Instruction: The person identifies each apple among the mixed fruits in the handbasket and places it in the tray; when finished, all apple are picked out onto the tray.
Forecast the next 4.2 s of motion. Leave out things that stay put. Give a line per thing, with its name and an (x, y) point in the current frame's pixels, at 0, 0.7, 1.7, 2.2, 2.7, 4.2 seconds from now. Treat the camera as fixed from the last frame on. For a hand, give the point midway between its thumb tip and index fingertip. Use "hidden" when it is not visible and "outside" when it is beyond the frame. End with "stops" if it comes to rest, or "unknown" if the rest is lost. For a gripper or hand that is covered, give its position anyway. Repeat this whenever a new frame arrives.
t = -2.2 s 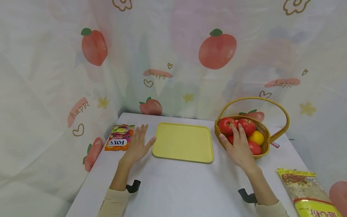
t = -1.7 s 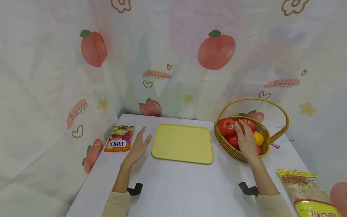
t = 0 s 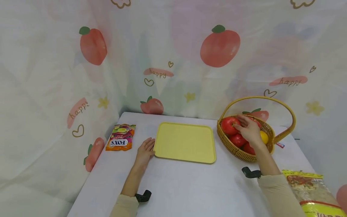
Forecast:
red apple: (230, 125) (230, 125) (231, 125) (230, 125) (225, 126) (197, 127)
right hand: (241, 119) (242, 119) (244, 120) (242, 120) (237, 120) (210, 119)

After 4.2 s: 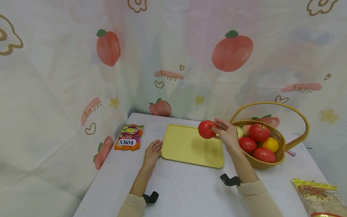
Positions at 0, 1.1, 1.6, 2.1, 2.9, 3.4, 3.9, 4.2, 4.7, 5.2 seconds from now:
red apple: (207, 130) (193, 130) (187, 130) (183, 130) (179, 129) (177, 130) stops
right hand: (219, 123) (203, 123) (197, 124) (193, 124) (187, 123) (185, 124) (185, 124) (189, 124) (203, 120) (225, 118)

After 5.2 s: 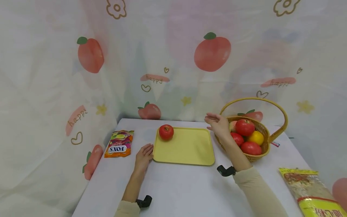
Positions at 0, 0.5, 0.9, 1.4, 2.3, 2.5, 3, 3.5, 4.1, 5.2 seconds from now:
red apple: (245, 127) (245, 127) (245, 127) (245, 127) (245, 128) (245, 128) (245, 127) (248, 126) (247, 124) (228, 124)
right hand: (211, 116) (232, 113) (245, 114) (257, 117) (257, 122) (256, 122) (260, 121) (260, 118) (260, 116) (240, 116)

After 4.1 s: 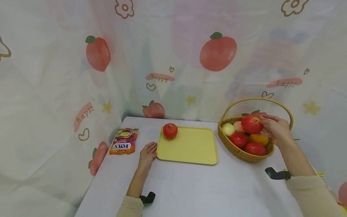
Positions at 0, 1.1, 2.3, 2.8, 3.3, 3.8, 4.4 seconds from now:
red apple: (252, 124) (233, 124) (212, 123) (205, 123) (198, 125) (192, 127) (188, 129)
right hand: (265, 116) (245, 116) (224, 116) (216, 116) (209, 118) (203, 121) (199, 123)

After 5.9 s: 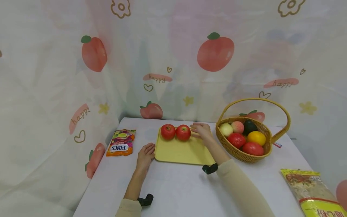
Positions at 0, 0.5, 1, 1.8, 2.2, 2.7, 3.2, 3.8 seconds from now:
right hand: (198, 124) (206, 122) (220, 121) (243, 123) (247, 127) (252, 132) (258, 135) (255, 137)

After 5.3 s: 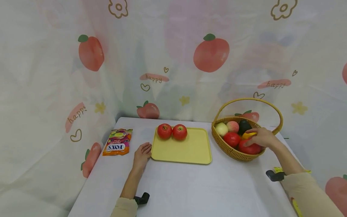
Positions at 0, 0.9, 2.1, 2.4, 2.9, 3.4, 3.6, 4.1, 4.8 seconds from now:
large red apple: (250, 146) (249, 137) (239, 132) (234, 132) (225, 131) (211, 131) (207, 131) (199, 133) (186, 136)
right hand: (250, 138) (256, 129) (246, 125) (242, 125) (233, 126) (220, 127) (216, 127) (206, 130) (193, 132)

